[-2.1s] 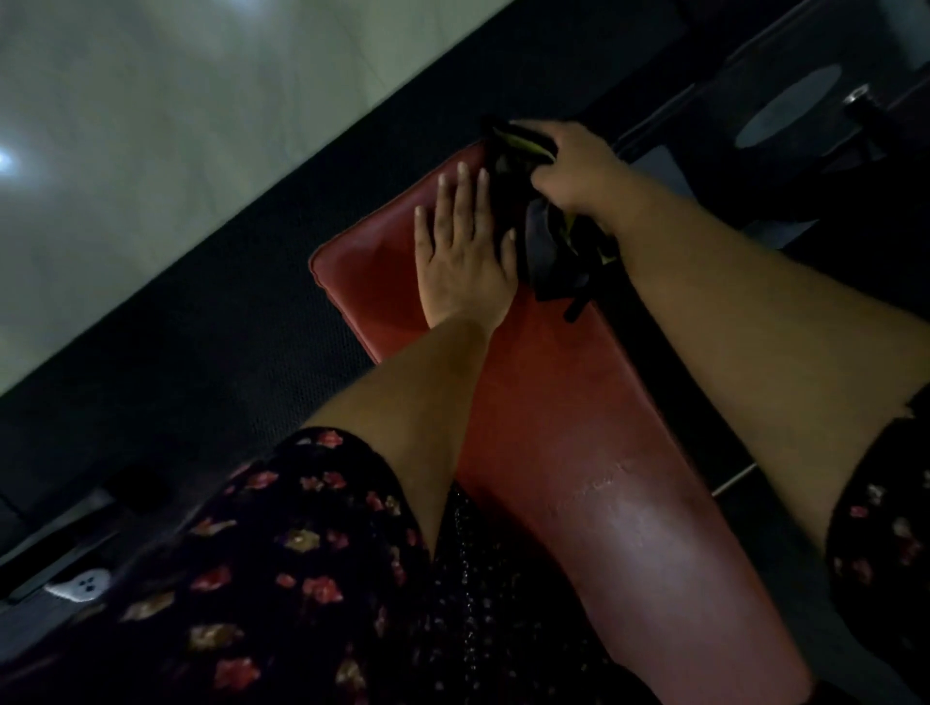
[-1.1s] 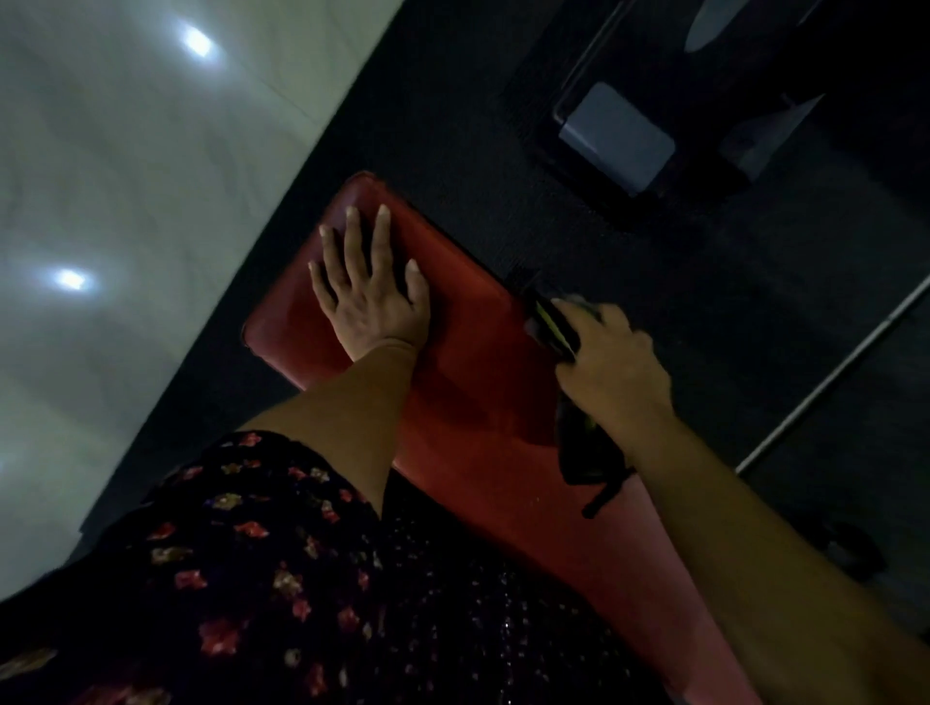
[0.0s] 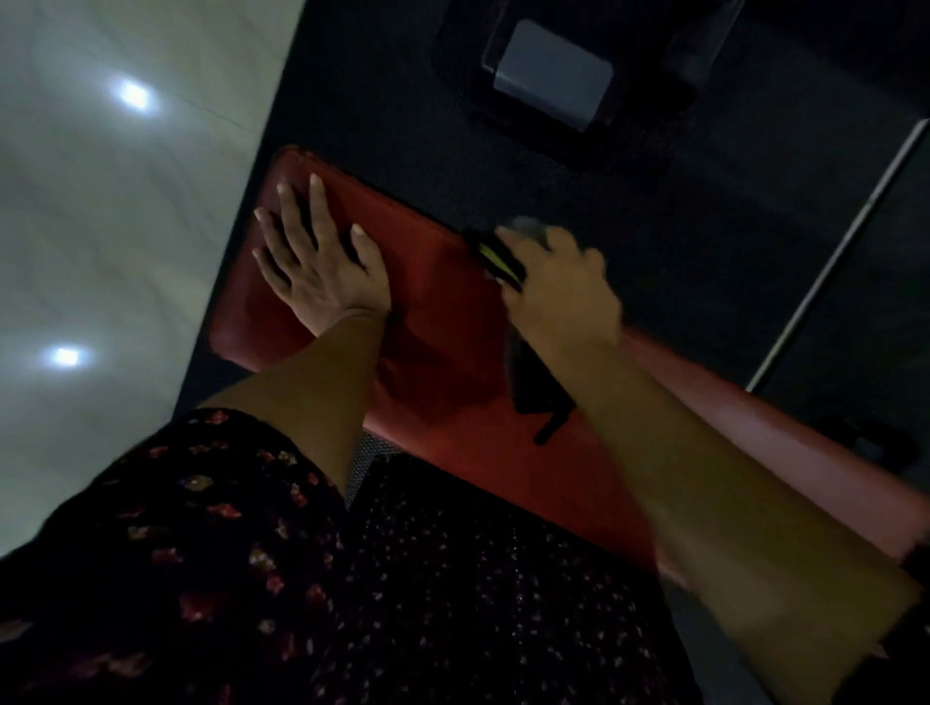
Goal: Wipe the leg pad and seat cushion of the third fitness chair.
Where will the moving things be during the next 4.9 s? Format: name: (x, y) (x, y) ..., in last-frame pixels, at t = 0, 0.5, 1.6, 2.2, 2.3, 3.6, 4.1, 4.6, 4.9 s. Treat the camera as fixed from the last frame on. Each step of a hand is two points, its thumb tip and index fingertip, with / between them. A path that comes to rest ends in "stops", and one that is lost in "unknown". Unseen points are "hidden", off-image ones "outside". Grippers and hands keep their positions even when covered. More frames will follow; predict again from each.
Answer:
dark grey cleaning cloth: (526, 320) (533, 320) (785, 444) (859, 487) (838, 474) outside (892, 605) (886, 603) (869, 602)
left hand: (354, 232)/(308, 188) (356, 227)/(319, 182) (600, 342)/(593, 300) (619, 371)/(605, 302) (621, 373)/(607, 303) (836, 504)/(870, 466) (840, 506)/(883, 473) (834, 502)/(877, 479) (833, 500)/(867, 481)
right hand: (524, 291)/(524, 231) (514, 278)/(526, 225) (738, 402)/(760, 370) (828, 456)/(844, 433) (812, 437)/(837, 422) (922, 502)/(923, 458) (880, 600)/outside (884, 591)/outside (891, 579)/outside

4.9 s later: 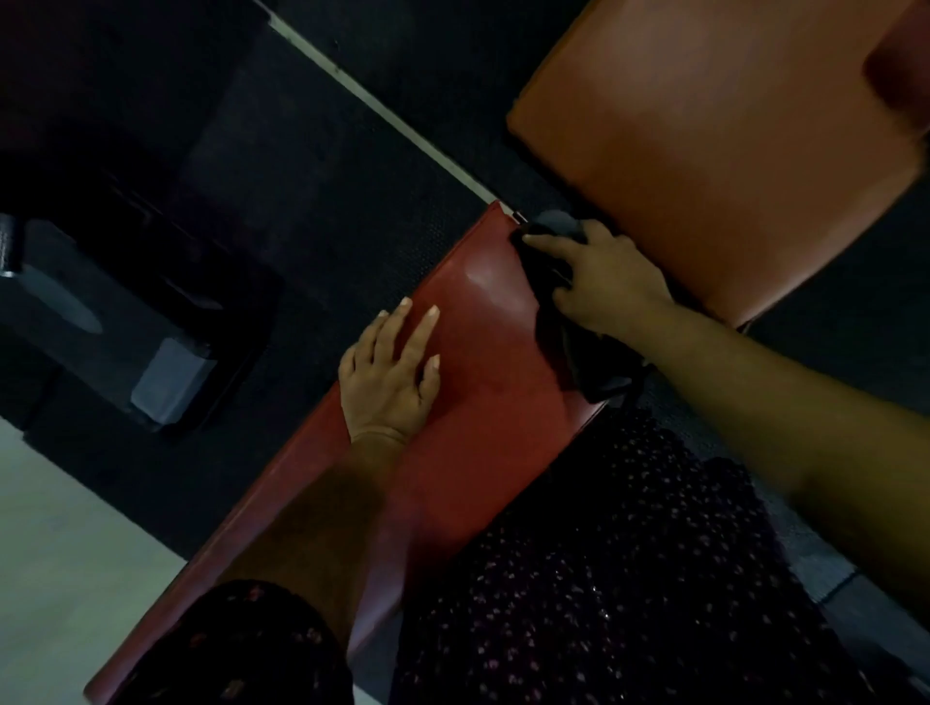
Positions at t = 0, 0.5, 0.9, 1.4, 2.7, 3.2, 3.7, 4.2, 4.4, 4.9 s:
dark grey cleaning cloth: (578, 313) (627, 377) (613, 421) (590, 456) (467, 571) (458, 579) (436, 600) (389, 656) (367, 668) (352, 675)
left hand: (432, 351)/(425, 309) (454, 369)/(428, 310) (470, 417)/(475, 347) (455, 507)/(476, 456) (396, 527)/(408, 484) (387, 517)/(404, 481) (386, 518)/(404, 481) (387, 518)/(409, 480) (386, 529)/(409, 484) (306, 641)/(324, 612)
right hand: (556, 284)/(531, 224) (613, 343)/(602, 283) (627, 392)/(655, 342) (595, 434)/(622, 375) (477, 545)/(522, 516) (485, 553)/(514, 520) (450, 577)/(490, 553) (406, 618)/(434, 604) (393, 634)/(427, 609) (365, 650)/(406, 625)

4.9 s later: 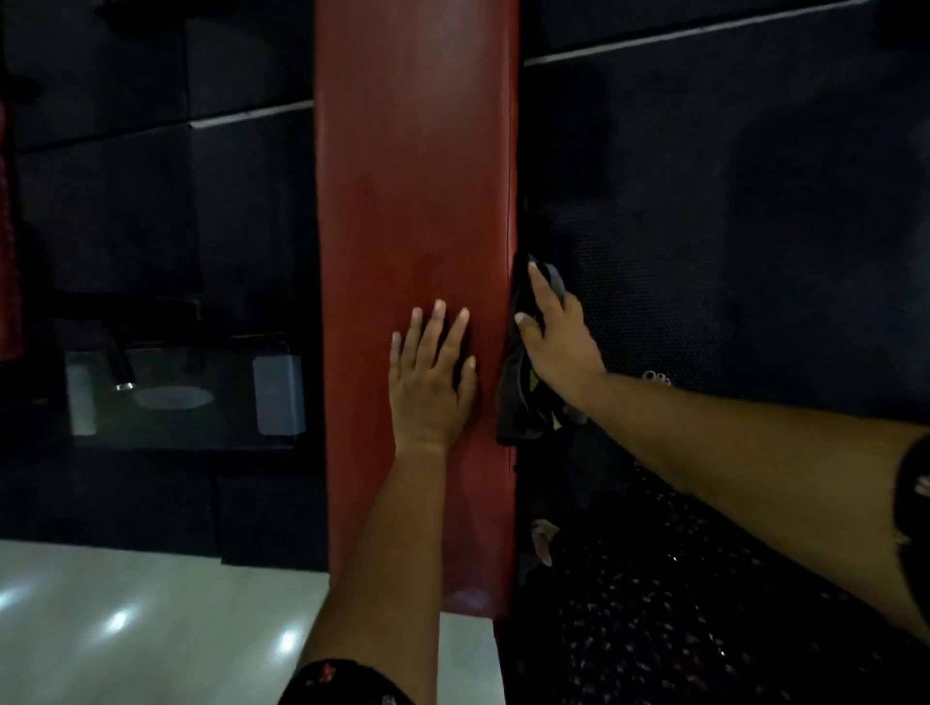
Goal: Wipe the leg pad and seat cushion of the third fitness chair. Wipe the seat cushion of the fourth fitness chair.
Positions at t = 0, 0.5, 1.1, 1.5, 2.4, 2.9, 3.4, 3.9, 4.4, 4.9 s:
dark grey cleaning cloth: (532, 363) (528, 509) (528, 599) (518, 624) (442, 599) (457, 618) (249, 659) hidden hidden hidden
left hand: (465, 362)/(457, 319) (466, 467)/(450, 426) (448, 532)/(434, 485) (424, 551)/(407, 500) (378, 554)/(365, 508) (343, 583)/(312, 533) outside/(154, 615) unknown
right hand: (519, 321)/(536, 270) (515, 467)/(526, 398) (514, 569)/(522, 497) (525, 682)/(490, 658) (430, 669)/(407, 635) (475, 636)/(436, 652) (318, 697)/(124, 555) unknown

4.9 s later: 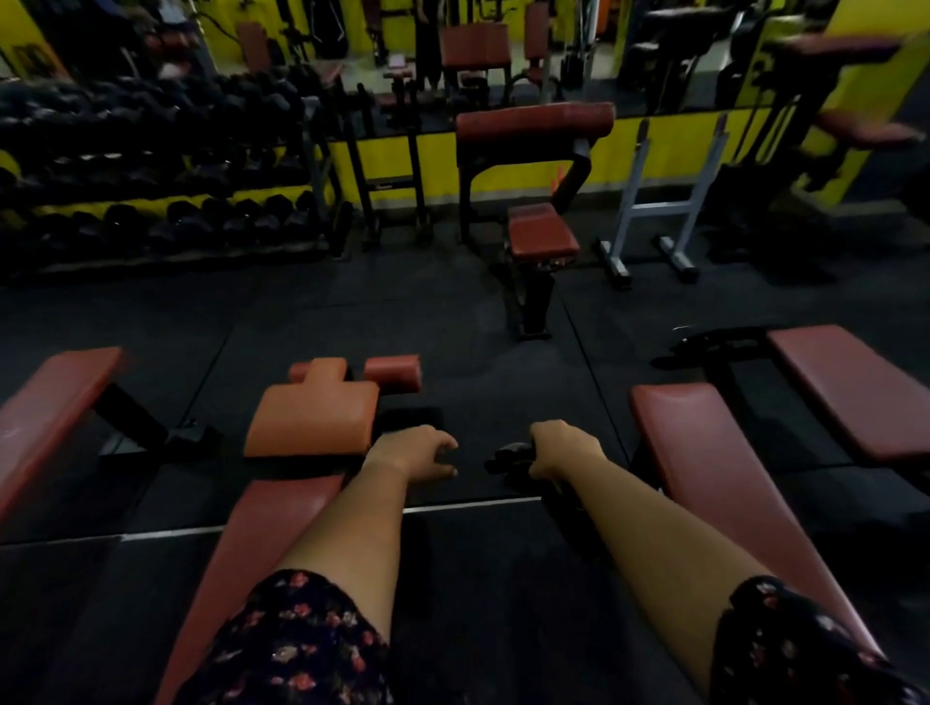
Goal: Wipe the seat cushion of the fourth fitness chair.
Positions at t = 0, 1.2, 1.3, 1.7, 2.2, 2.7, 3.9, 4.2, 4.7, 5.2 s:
dark grey cleaning cloth: (523, 465) (533, 213) (528, 200) (489, 178) (423, 145) (374, 135) (241, 163) (199, 176) (123, 192) (91, 236)
left hand: (455, 471)/(457, 443) (490, 214)/(490, 208) (489, 197)/(488, 190) (459, 182)/(457, 178) (398, 148)/(393, 145) (356, 138)/(348, 138) (231, 175)/(218, 178) (197, 191)/(182, 197) (143, 207)/(125, 215) (116, 246)/(98, 258)
right hand: (537, 465)/(537, 450) (540, 212)/(539, 205) (534, 195)/(532, 189) (494, 174)/(491, 169) (427, 143)/(425, 139) (379, 130)/(373, 128) (245, 160)/(234, 160) (204, 173)/(190, 174) (127, 188)/(111, 191) (91, 230)/(73, 238)

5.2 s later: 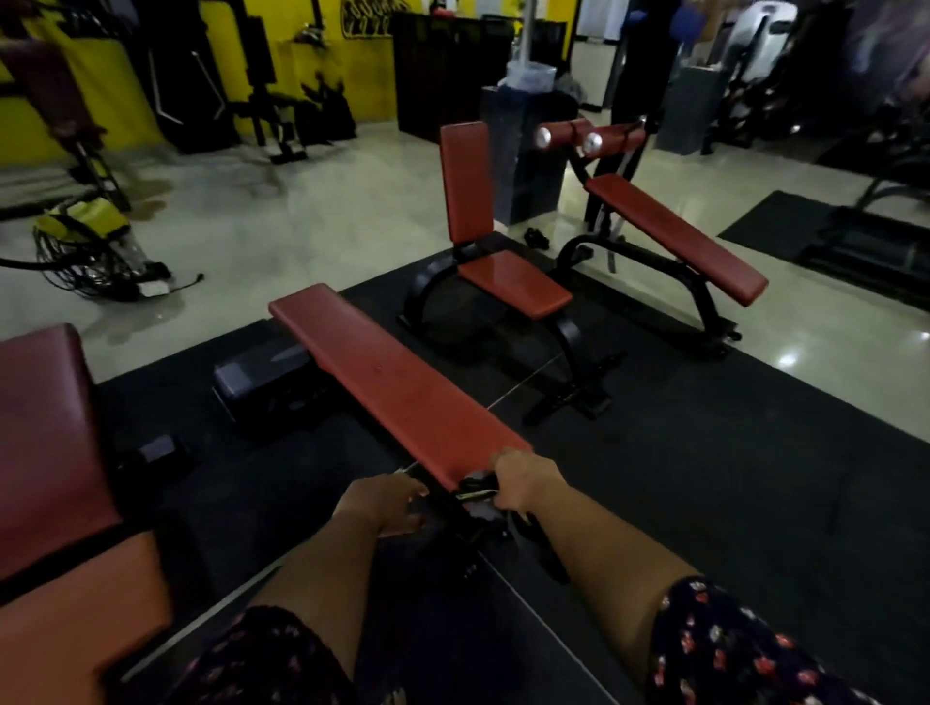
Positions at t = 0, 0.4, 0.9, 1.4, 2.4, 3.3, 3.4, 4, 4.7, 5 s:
dark grey cleaning cloth: (491, 494) (444, 426) (428, 357) (435, 321) (461, 426) (496, 459) (508, 452) (454, 482) (486, 447) (443, 468)
left hand: (422, 517)/(429, 486) (380, 433)/(386, 411) (371, 362)/(379, 348) (388, 322)/(394, 312) (440, 381)/(460, 371) (461, 414)/(475, 405) stops
right hand: (499, 497)/(496, 467) (446, 422)/(448, 401) (433, 351)/(433, 338) (439, 320)/(440, 308) (469, 422)/(484, 424) (486, 451)/(505, 444) (501, 445)/(519, 437) (436, 485)/(457, 466) (468, 447)/(482, 435) (423, 468)/(442, 453)

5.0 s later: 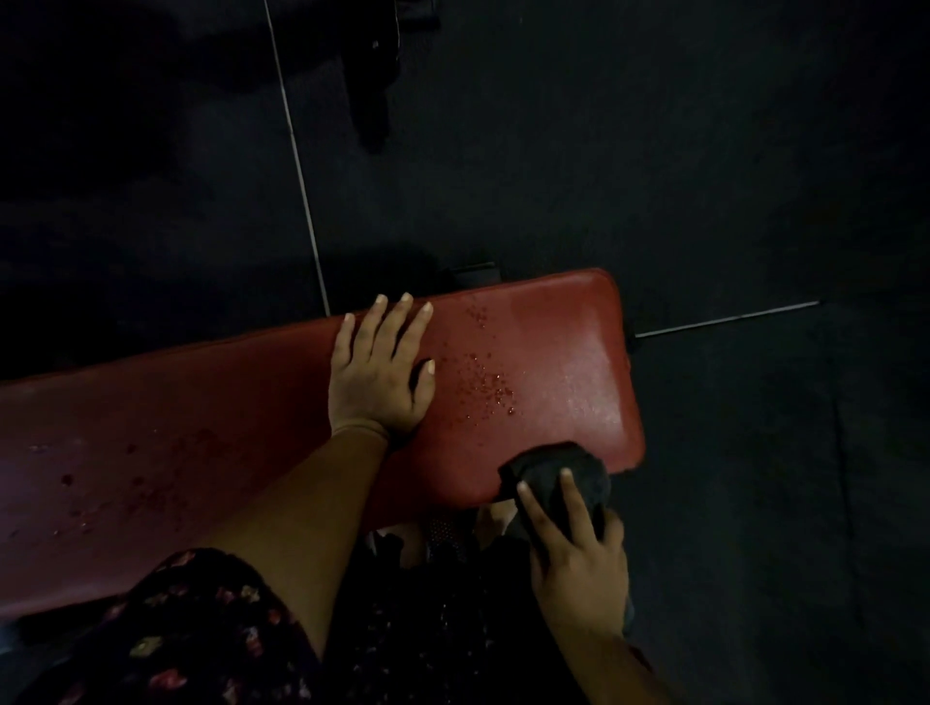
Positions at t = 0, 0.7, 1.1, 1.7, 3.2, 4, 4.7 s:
dark grey cleaning cloth: (559, 501) (530, 433) (511, 395) (497, 475) (380, 344) (354, 321) (336, 534)
left hand: (426, 357)/(416, 302) (425, 358)/(415, 302) (426, 357)/(414, 302) (387, 368)/(387, 320) (279, 453)/(261, 406) (269, 453)/(263, 408) (176, 493)/(154, 455)
right hand: (531, 536)/(522, 480) (508, 497)/(489, 435) (490, 408)/(468, 359) (481, 530)/(456, 472) (354, 354)/(314, 308) (322, 326)/(281, 296) (333, 556)/(295, 553)

